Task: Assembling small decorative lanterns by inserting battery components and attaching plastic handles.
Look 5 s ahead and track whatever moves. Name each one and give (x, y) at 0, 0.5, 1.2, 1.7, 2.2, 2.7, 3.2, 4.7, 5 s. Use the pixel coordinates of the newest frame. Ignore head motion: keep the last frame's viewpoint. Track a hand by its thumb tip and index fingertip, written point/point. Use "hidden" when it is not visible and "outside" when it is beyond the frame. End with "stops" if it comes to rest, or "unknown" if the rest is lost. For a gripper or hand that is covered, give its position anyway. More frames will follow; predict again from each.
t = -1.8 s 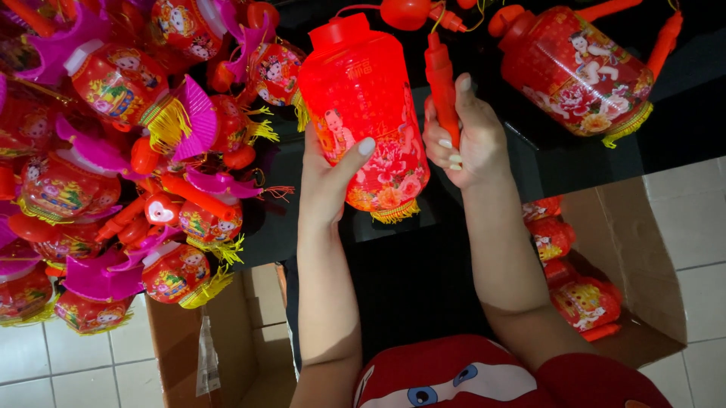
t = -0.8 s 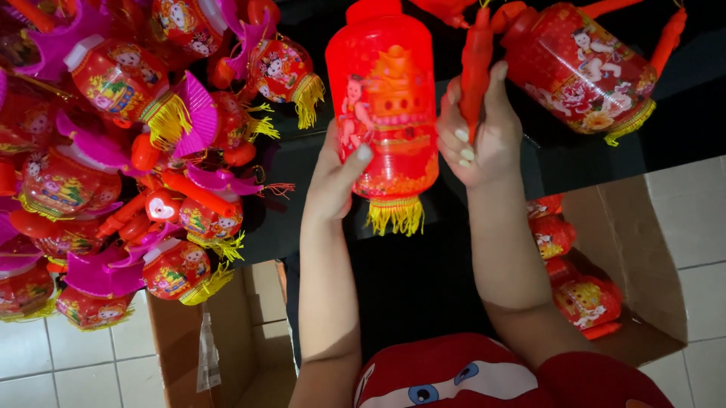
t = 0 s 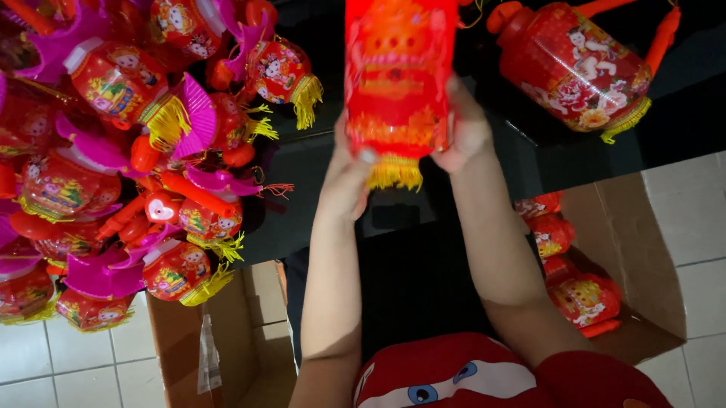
red lantern with yellow tassel: (399, 74) (443, 57) (337, 124) (365, 115) (373, 116) (389, 193) (393, 186) (371, 200) (371, 200)
red plastic stick handle: (450, 108) (470, 111) (440, 101) (421, 95) (409, 113) (379, 128) (385, 122) (379, 122) (376, 123)
left hand: (370, 150)/(364, 101) (405, 155)/(389, 173) (380, 151)/(334, 112) (384, 125)/(312, 108) (373, 127)/(357, 108) (345, 125)/(345, 106) (336, 120)/(344, 103) (321, 124)/(327, 99) (315, 122)/(325, 98)
right hand: (446, 86)/(411, 63) (470, 82)/(473, 35) (433, 140)/(402, 103) (415, 108)/(411, 80) (402, 127)/(406, 99) (410, 118)/(414, 148) (410, 120)/(414, 117) (426, 120)/(428, 141) (412, 135)/(419, 118)

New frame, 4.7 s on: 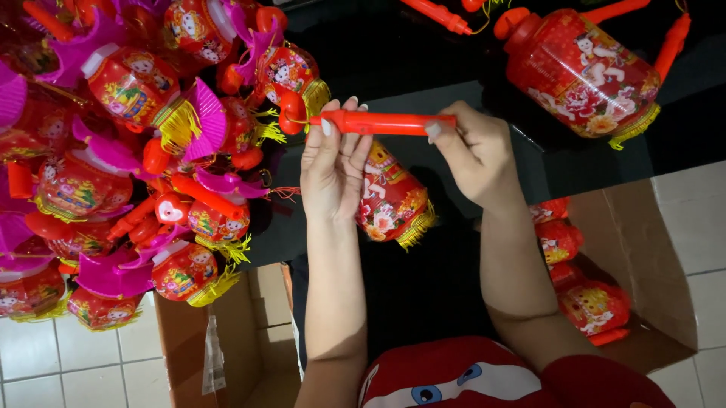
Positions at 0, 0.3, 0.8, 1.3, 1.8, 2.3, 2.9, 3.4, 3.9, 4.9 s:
red plastic stick handle: (386, 124) (383, 125) (393, 128) (385, 128) (384, 129) (387, 126) (386, 125) (373, 155) (392, 130) (392, 121)
small blue and white battery: hidden hidden hidden hidden hidden hidden hidden (328, 123) (370, 152) hidden
left hand: (329, 125)/(335, 101) (322, 123)/(332, 100) (331, 122)/(342, 100) (323, 121)/(335, 98) (324, 119)/(338, 95) (324, 115)/(338, 93) (324, 116)/(338, 93) (316, 113)/(332, 95) (364, 115)/(385, 111) (346, 103)/(362, 92)
right hand: (432, 122)/(434, 143) (418, 137)/(425, 120) (423, 138)/(434, 124) (416, 151)/(430, 117) (417, 144)/(421, 124) (419, 143)/(430, 124) (417, 138)/(419, 133) (394, 183)/(387, 187) (379, 117)/(384, 93) (380, 143)/(374, 107)

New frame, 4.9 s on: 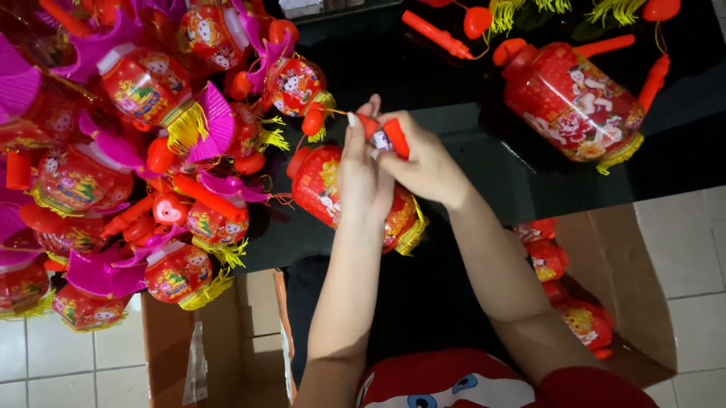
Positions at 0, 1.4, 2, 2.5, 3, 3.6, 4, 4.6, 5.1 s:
red plastic stick handle: (395, 136) (392, 133) (377, 138) (374, 139) (372, 143) (384, 143) (385, 145) (385, 144) (385, 150)
small blue and white battery: (382, 141) (386, 120) stops
left hand: (352, 117)/(368, 107) (327, 128)/(337, 113) (332, 129)/(335, 112) (329, 130)/(330, 114) (328, 132)/(328, 119) (330, 136)/(324, 112) (336, 134)/(331, 110) (349, 133)/(340, 108) (358, 135)/(347, 109)
right hand: (383, 157)/(378, 122) (402, 148)/(412, 126) (395, 151)/(396, 141) (397, 152)/(393, 138) (405, 159)/(393, 146) (411, 163)/(428, 135) (401, 171)/(423, 142) (404, 150)/(402, 145) (381, 160)/(394, 141)

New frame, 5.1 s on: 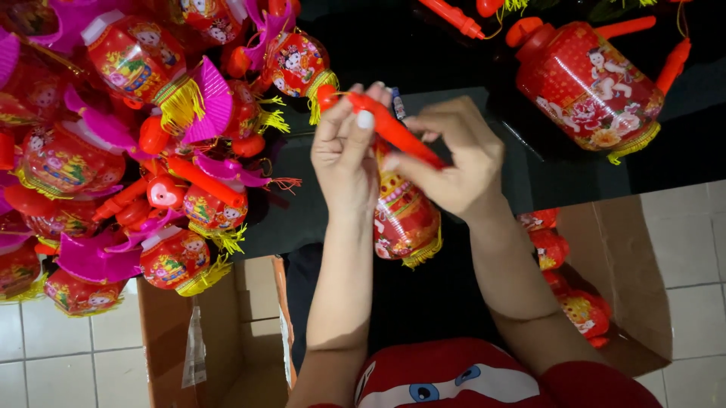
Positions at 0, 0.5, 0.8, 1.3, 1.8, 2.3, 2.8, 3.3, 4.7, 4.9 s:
red lantern with yellow tassel: (403, 210) (403, 210) (403, 216) (409, 194) (421, 151) (391, 99) (456, 83) (487, 64) stops
red plastic stick handle: (395, 131) (387, 135) (387, 136) (517, 94) (588, 70) (450, 91) (510, 95) (513, 110) stops
left hand: (366, 114)/(354, 86) (360, 125)/(351, 93) (365, 129)/(357, 96) (376, 184)/(347, 106) (408, 205)/(398, 113) (371, 138)/(343, 77) (451, 183)/(430, 121) (438, 161)/(438, 144) (407, 126)/(409, 125) (406, 130)/(405, 125)
right hand: (391, 142)/(406, 122) (397, 150)/(398, 117) (398, 154)/(394, 133) (530, 121)/(512, 90) (610, 83)/(580, 52) (411, 157)/(421, 72) (489, 105)/(500, 32) (516, 92)/(544, 28) (512, 93)/(542, 33) (518, 94)/(552, 32)

